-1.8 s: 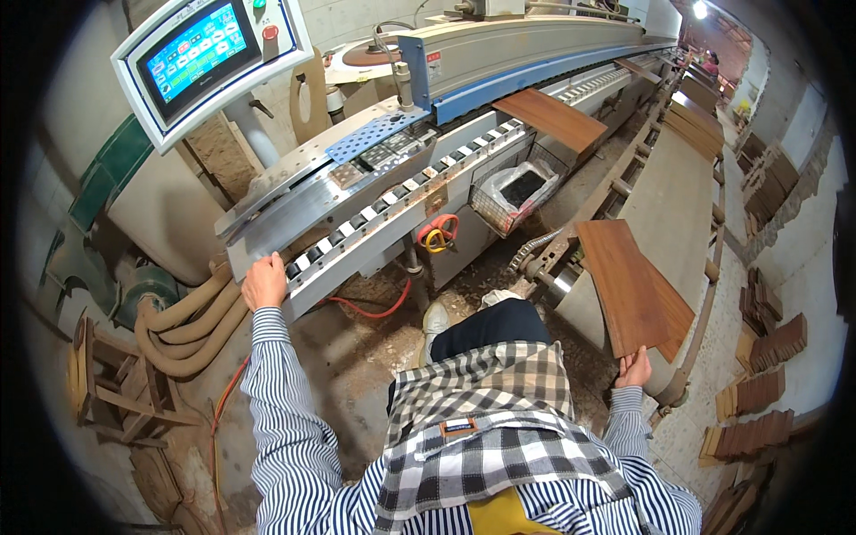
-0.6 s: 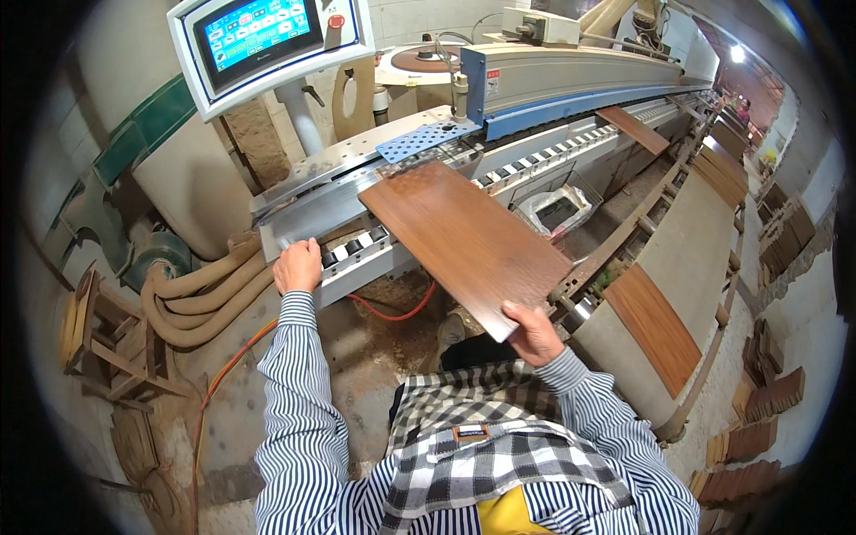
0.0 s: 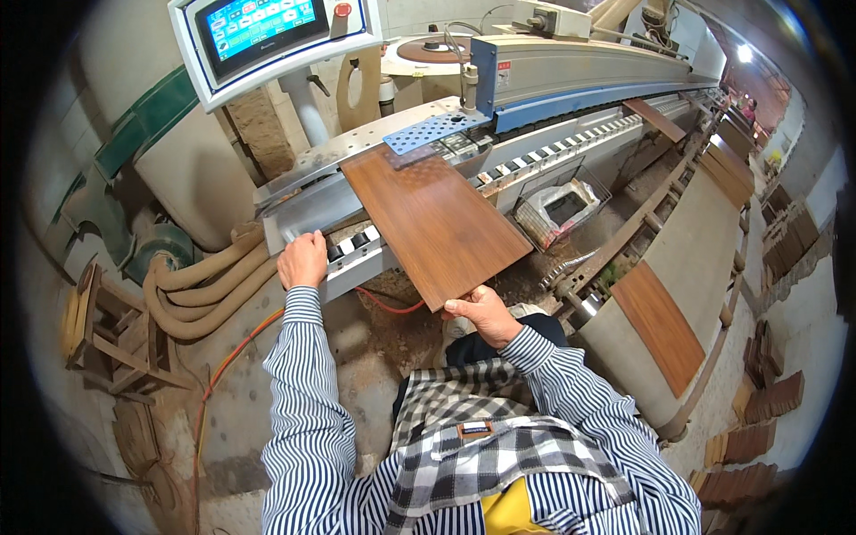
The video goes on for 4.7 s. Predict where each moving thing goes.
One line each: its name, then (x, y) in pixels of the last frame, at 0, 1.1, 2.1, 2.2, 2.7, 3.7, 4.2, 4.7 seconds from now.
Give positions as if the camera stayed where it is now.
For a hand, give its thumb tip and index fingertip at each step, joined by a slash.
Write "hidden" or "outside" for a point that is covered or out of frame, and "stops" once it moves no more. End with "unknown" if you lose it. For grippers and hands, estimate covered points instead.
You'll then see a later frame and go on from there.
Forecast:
brown wood-grain panel: (435, 225) (632, 143) stops
brown wood-grain panel: (658, 325) (658, 325) (638, 324) (639, 323) (609, 276) (433, 228) (472, 203) (527, 183)
right hand: (449, 301)/(442, 291) (576, 260)/(566, 267) (646, 389)/(642, 380) (649, 384)/(643, 375) (637, 364)/(640, 349) (432, 315)/(425, 302) (486, 278)/(476, 289) (542, 242)/(534, 267)

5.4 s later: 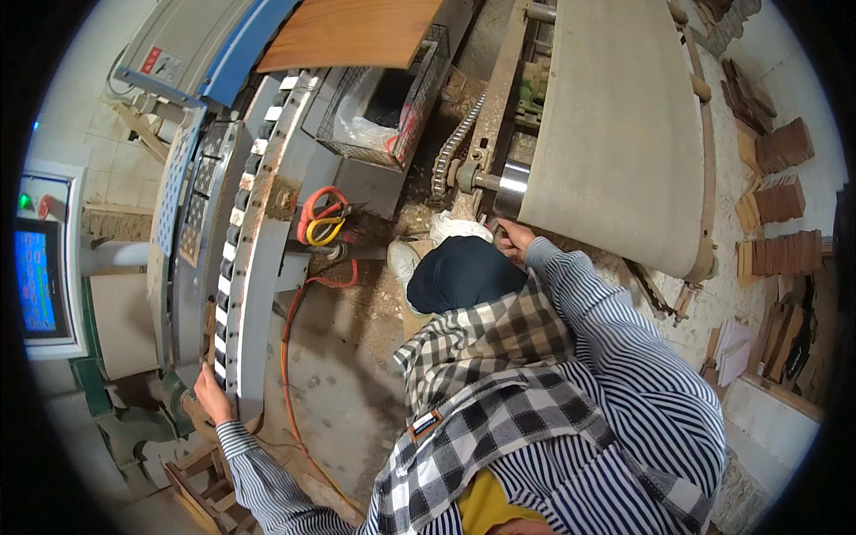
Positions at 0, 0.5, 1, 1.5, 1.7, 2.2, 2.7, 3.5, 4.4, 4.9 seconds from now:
right hand: (499, 217)/(497, 227) (479, 205)/(480, 222) (496, 214)/(497, 213) (492, 216)/(494, 217) (486, 215)/(486, 218) (484, 214)/(483, 217) (483, 212)/(480, 215) (485, 211)/(480, 214) (484, 209)/(478, 212) (485, 209)/(480, 206)

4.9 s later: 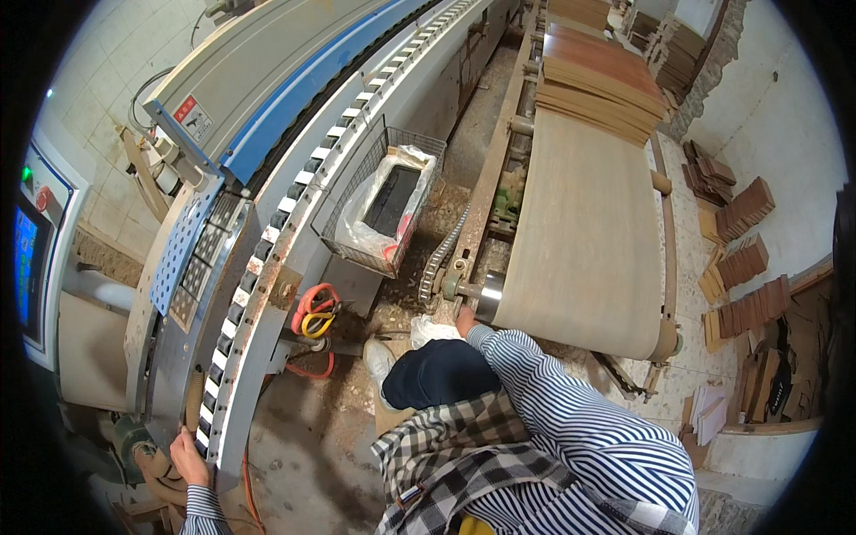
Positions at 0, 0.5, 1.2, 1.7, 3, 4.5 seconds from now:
brown wood-grain panel: (602, 70) (602, 70) (602, 70) (602, 70) (602, 70) (623, 244)
left hand: (182, 427)/(187, 447) (181, 428)/(190, 447) (181, 428)/(188, 448) (179, 429)/(186, 449) (177, 428)/(186, 446) (179, 405)/(185, 409)
right hand: (456, 313)/(451, 311) (455, 313)/(451, 311) (455, 312)/(453, 307) (455, 311)/(455, 305) (456, 312)/(457, 304) (674, 320)/(675, 302)

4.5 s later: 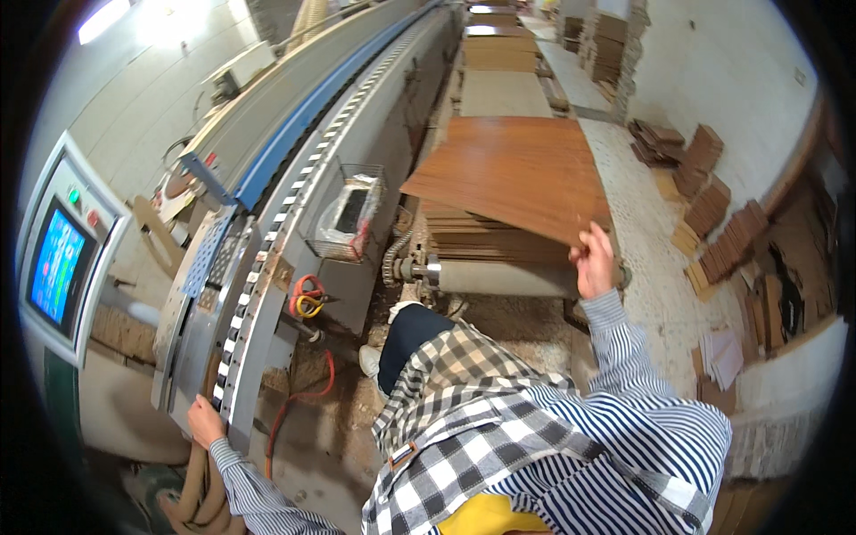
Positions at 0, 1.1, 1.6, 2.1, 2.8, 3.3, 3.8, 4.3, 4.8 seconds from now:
brown wood-grain panel: (506, 185) (278, 317) (274, 303) (305, 231) (397, 48) stops
brown wood-grain panel: hidden (448, 222) (448, 222) (448, 222) (504, 192) (466, 209) (329, 282) (190, 374) (194, 369)
right hand: (586, 233)/(587, 223) (318, 380)/(311, 374) (305, 364)/(304, 362) (332, 267)/(338, 285) (589, 211)/(603, 204) (550, 249)/(543, 244) (458, 306)/(444, 282) (314, 383)/(305, 375) (301, 406)/(295, 399)

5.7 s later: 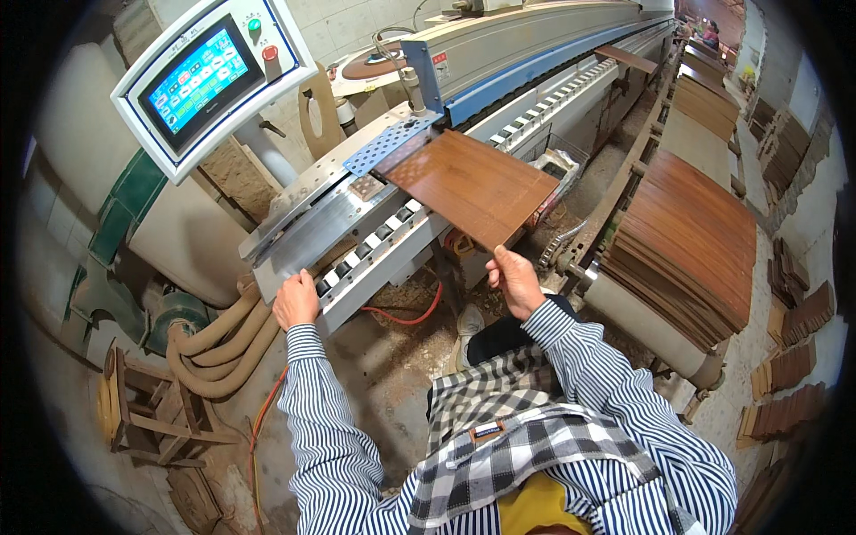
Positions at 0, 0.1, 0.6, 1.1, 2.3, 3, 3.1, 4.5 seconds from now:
brown wood-grain panel: (468, 185) (480, 179) (599, 104) stops
brown wood-grain panel: (685, 250) (685, 250) (685, 250) (683, 249) (429, 243) (401, 241) (402, 240) (583, 87)
right hand: (499, 248)/(490, 267) (511, 236)/(503, 257) (643, 273)/(654, 257) (734, 314)/(736, 315) (477, 306)/(465, 298) (434, 312)/(429, 317) (435, 310)/(432, 317) (660, 261)/(670, 244)

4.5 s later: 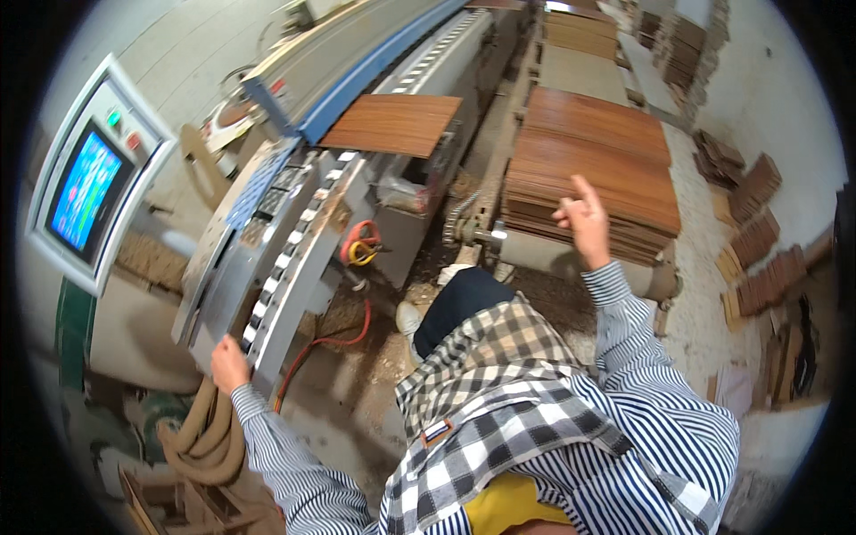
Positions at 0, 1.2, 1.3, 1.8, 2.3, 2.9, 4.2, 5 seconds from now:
brown wood-grain panel: (595, 181) (443, 211) (393, 222) (273, 285) (278, 269) (302, 224) (414, 77) (414, 77)
brown wood-grain panel: hidden (581, 189) (581, 189) (581, 189) (581, 189) (581, 189) (591, 181) (435, 217)
right hand: (567, 200)/(574, 178) (534, 272)/(518, 257) (488, 277)/(472, 265) (344, 342)/(332, 335) (351, 323)/(346, 326) (377, 265)/(377, 277) (670, 224)/(676, 223) (546, 270)/(534, 249)

